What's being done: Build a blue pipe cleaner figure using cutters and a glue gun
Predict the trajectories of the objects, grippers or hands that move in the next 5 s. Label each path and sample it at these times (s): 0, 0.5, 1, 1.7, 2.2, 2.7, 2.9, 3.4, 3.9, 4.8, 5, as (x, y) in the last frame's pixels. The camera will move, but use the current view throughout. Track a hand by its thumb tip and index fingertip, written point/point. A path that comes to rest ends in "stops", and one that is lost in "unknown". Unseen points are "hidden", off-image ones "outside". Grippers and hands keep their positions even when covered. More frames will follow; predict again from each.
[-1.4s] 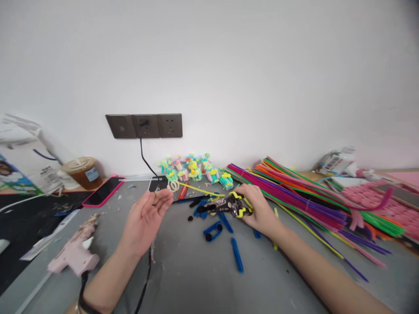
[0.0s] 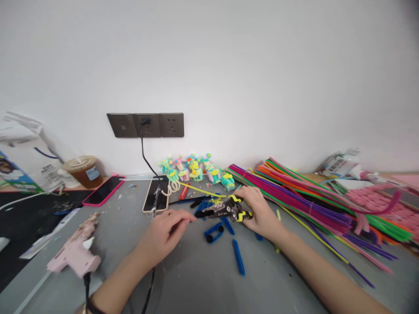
black and yellow wire cutters: (232, 208) (231, 209) (231, 209) (230, 214) (229, 216) (229, 216) (229, 216) (228, 216) (235, 208) (281, 208) (280, 207)
short black pipe cleaner piece: (202, 214) (202, 214) (203, 214) (201, 224) (200, 225) (201, 226) (200, 226) (201, 227) (197, 219) (197, 236) (193, 237)
left hand: (185, 220)/(195, 222) (186, 220)/(194, 224) (185, 221)/(195, 225) (193, 227)/(199, 222) (192, 227)/(195, 222) (191, 227)/(195, 225) (196, 230)/(197, 222) (193, 224)/(187, 243) (190, 220)/(189, 235) (193, 229)/(191, 236) (184, 220)/(187, 222)
right hand: (240, 208)/(232, 199) (240, 209)/(232, 199) (240, 209)/(232, 199) (242, 213)/(230, 203) (241, 213)/(229, 203) (241, 213)/(229, 204) (240, 213)/(229, 203) (239, 214)/(228, 204) (238, 212)/(234, 198) (281, 220)/(282, 207) (277, 216)/(285, 208)

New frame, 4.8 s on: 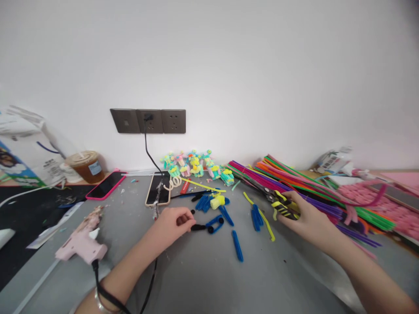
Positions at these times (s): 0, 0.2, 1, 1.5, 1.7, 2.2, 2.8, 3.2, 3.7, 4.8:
black and yellow wire cutters: (278, 201) (277, 201) (269, 206) (264, 209) stops
short black pipe cleaner piece: (197, 198) (197, 198) (197, 198) (197, 198) (197, 198) (195, 198) (194, 198) (192, 201) (191, 203) (190, 205)
left hand: (194, 221)/(192, 228) (186, 213)/(188, 215) (184, 211)/(189, 214) (187, 210)/(189, 215) (188, 210)/(189, 216) (185, 207)/(187, 212) (190, 207)/(190, 205) (189, 205)/(187, 204) (188, 204)/(186, 206) (190, 207)/(188, 207)
right hand: (277, 213)/(278, 201) (274, 209)/(281, 202) (267, 211)/(277, 206) (203, 196)/(198, 200) (194, 197)/(194, 202) (196, 199)/(195, 203) (193, 188)/(196, 190) (193, 199)/(194, 198) (191, 202)/(196, 205) (189, 207)/(194, 209)

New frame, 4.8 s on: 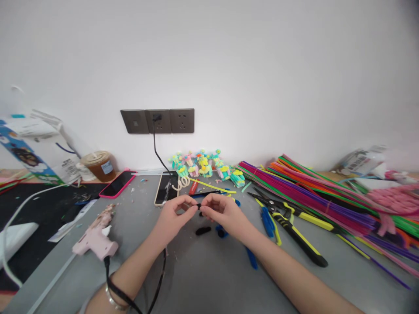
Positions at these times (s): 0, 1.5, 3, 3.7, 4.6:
short black pipe cleaner piece: (199, 206) (200, 206) hidden (192, 194) (193, 195)
pink hot glue gun: (96, 240) (96, 240) (199, 172) (236, 204) (235, 206)
right hand: (198, 208)/(203, 210) (200, 207)/(206, 210) (185, 192)/(186, 192) (241, 206)/(219, 214) (237, 209)/(219, 220)

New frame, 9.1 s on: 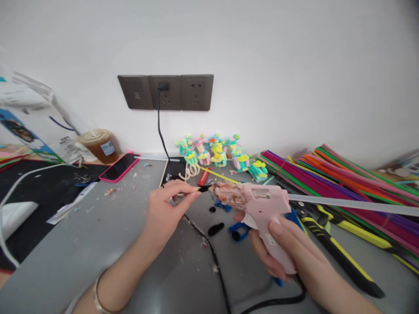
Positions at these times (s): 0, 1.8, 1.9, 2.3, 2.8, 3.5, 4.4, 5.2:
black and yellow wire cutters: (312, 220) (312, 220) (312, 220) (312, 220) (379, 214) (266, 198) (261, 213) (264, 213)
short black pipe cleaner piece: (204, 188) hidden (216, 204) (220, 206) (220, 205) (217, 203) (226, 220) (223, 215)
pink hot glue gun: (262, 208) (111, 214) stops
left hand: (196, 192)/(199, 196) (207, 199)/(206, 204) (210, 200)/(207, 207) (216, 202)/(210, 209) (214, 201)/(209, 208) (210, 197)/(204, 206) (218, 211)/(206, 223) (214, 207)/(207, 219)

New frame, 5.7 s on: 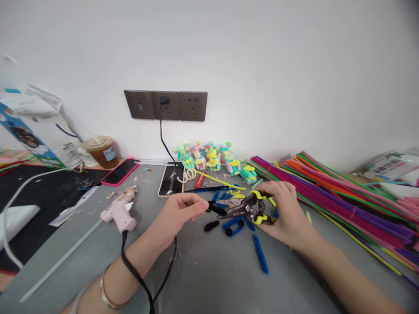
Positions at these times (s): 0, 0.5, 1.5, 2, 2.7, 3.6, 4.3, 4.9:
left hand: (210, 204)/(204, 214) (212, 206)/(203, 220) (211, 207)/(201, 218) (211, 208)/(201, 219) (212, 207)/(202, 218) (215, 211)/(203, 217) stops

